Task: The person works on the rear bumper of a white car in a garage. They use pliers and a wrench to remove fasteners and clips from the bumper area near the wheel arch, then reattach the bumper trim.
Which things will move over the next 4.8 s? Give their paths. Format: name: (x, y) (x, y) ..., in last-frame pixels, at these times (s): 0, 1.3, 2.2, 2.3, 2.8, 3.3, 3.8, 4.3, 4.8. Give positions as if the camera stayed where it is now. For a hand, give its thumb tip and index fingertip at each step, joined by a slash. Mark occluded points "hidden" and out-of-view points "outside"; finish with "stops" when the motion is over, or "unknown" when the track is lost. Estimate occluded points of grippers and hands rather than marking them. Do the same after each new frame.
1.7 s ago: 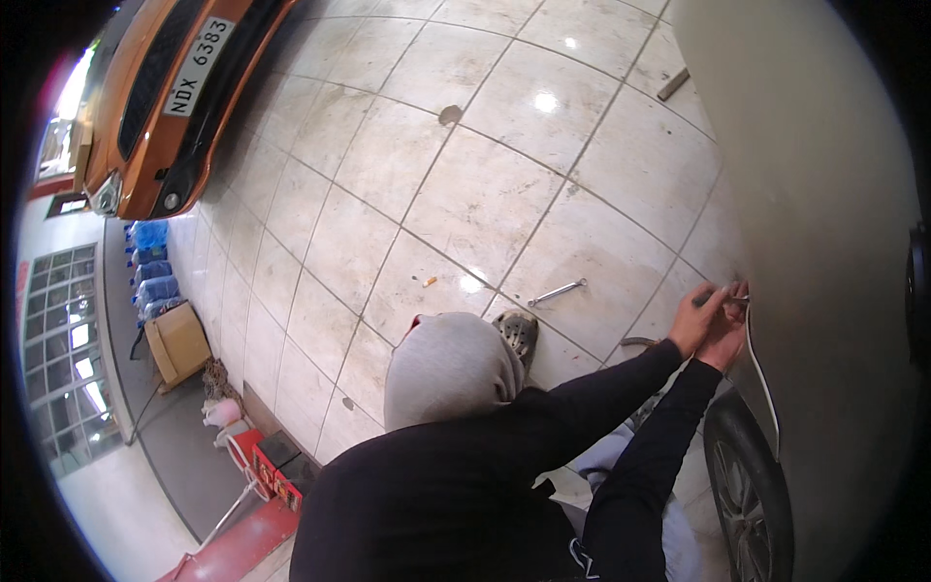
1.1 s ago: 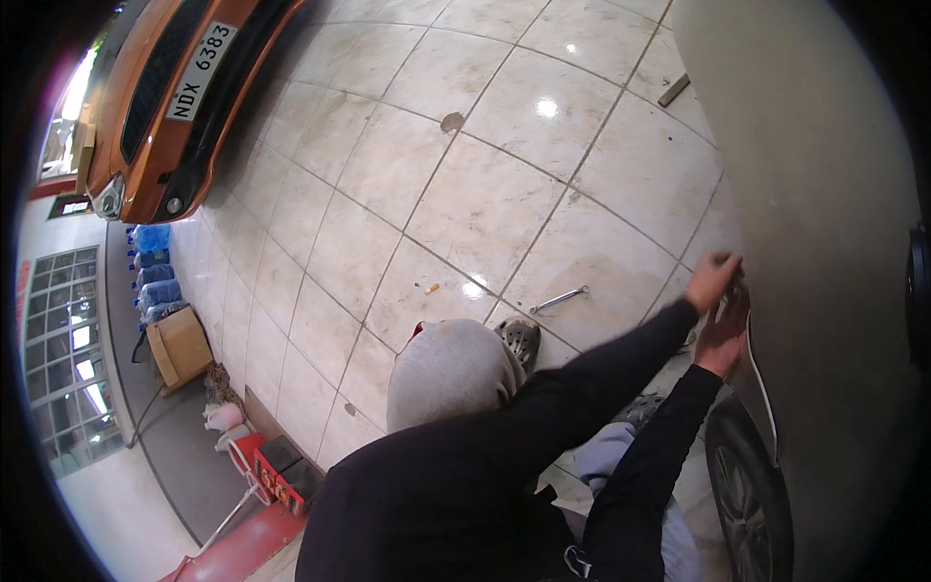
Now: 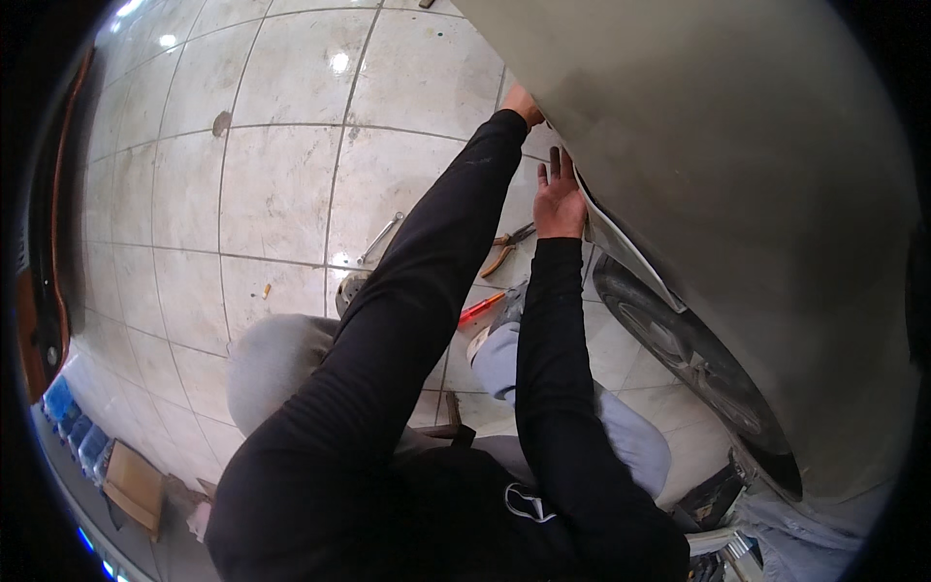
ratchet wrench with black handle: (550, 128) (592, 171) (612, 164) (596, 190) (598, 183) (598, 160) (592, 167) (592, 148) (594, 145)
left hand: (563, 102)/(554, 111) (582, 166)/(573, 161) (590, 144)/(587, 150) (582, 179)/(584, 175) (582, 172)/(587, 175) (581, 142)/(578, 150) (581, 149)/(583, 156) (582, 128)/(578, 134) (594, 127)/(588, 135)
right hand: (597, 172)/(583, 149) (626, 171)/(604, 150) (643, 179)/(616, 160) (651, 182)/(620, 159) (644, 181)/(618, 160) (643, 178)/(611, 156) (633, 173)/(610, 158) (629, 174)/(604, 159) (625, 175)/(604, 156)

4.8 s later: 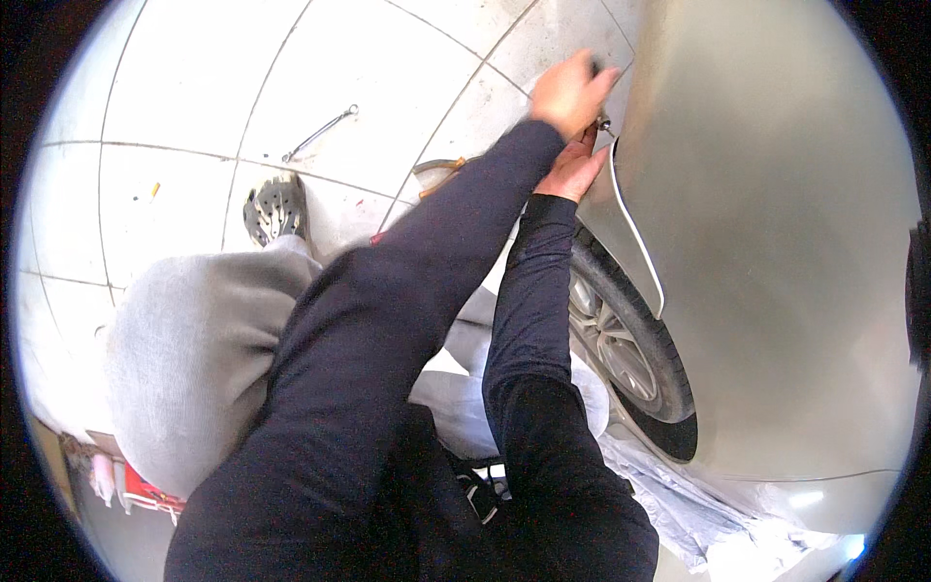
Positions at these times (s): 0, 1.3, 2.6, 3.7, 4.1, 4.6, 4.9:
ratchet wrench with black handle: (599, 99) (610, 100) (574, 145) (584, 111) (566, 141) (571, 143) (594, 69)
left hand: (617, 89)/(598, 88) (617, 82)/(603, 70) (578, 123)/(573, 124) (599, 86)/(590, 98) (575, 127)/(570, 136) (575, 134)/(570, 133) (619, 61)/(593, 63)
right hand: (617, 142)/(596, 109) (606, 139)/(601, 126) (606, 145)/(598, 128) (608, 146)/(599, 124) (609, 148)/(600, 129) (608, 150)/(601, 130) (600, 132)/(596, 110)

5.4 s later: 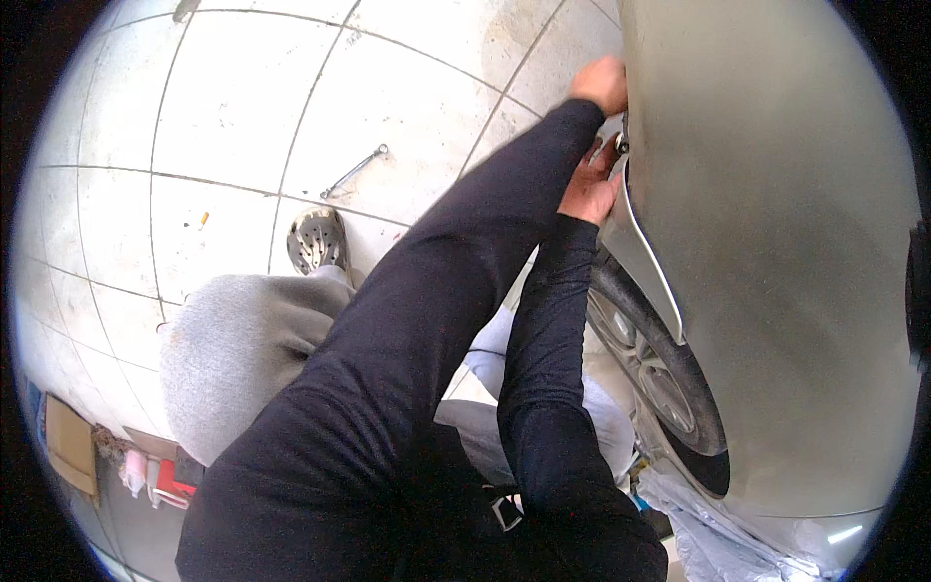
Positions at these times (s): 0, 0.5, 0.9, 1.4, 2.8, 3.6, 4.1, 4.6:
ratchet wrench with black handle: (624, 119) (625, 119) (630, 123) (626, 133) (605, 161) (621, 114) (627, 130) (624, 129)
left hand: (639, 86)/(617, 85) (635, 85)/(616, 87) (630, 97)/(615, 95) (637, 104)/(626, 101) (621, 150)/(612, 158) (639, 71)/(619, 64) (657, 91)/(642, 90) (641, 118)/(633, 114)
right hand: (627, 162)/(620, 137) (629, 161)/(615, 137) (626, 166)/(618, 144) (638, 173)/(623, 146) (635, 185)/(626, 164) (622, 157)/(613, 129) (627, 166)/(612, 138) (620, 166)/(616, 144)

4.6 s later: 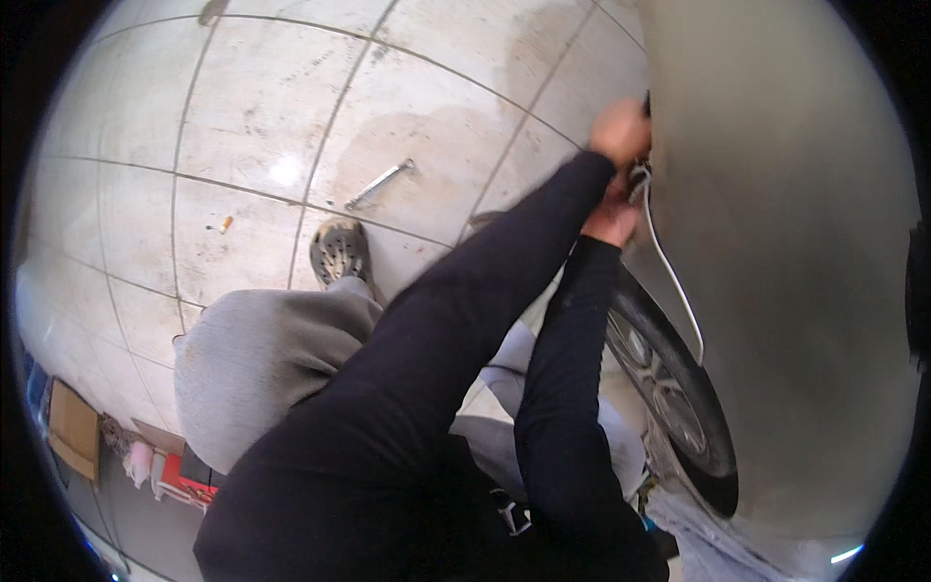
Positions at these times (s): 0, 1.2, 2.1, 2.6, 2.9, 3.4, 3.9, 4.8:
ratchet wrench with black handle: (646, 143) (629, 174) (639, 131) (652, 148) (620, 196) (622, 194) (626, 185) (631, 134)
left hand: (663, 132)/(655, 128) (640, 162)/(627, 166) (644, 94)/(627, 92) (654, 90)/(644, 89) (625, 194)/(623, 194) (627, 190)/(625, 193) (625, 180)/(619, 181) (649, 95)/(634, 89)
right hand: (642, 181)/(638, 158) (665, 199)/(648, 173) (639, 164)/(625, 133) (646, 183)/(631, 145) (651, 199)/(641, 176) (655, 204)/(645, 178) (653, 202)/(647, 181) (630, 161)/(614, 134)

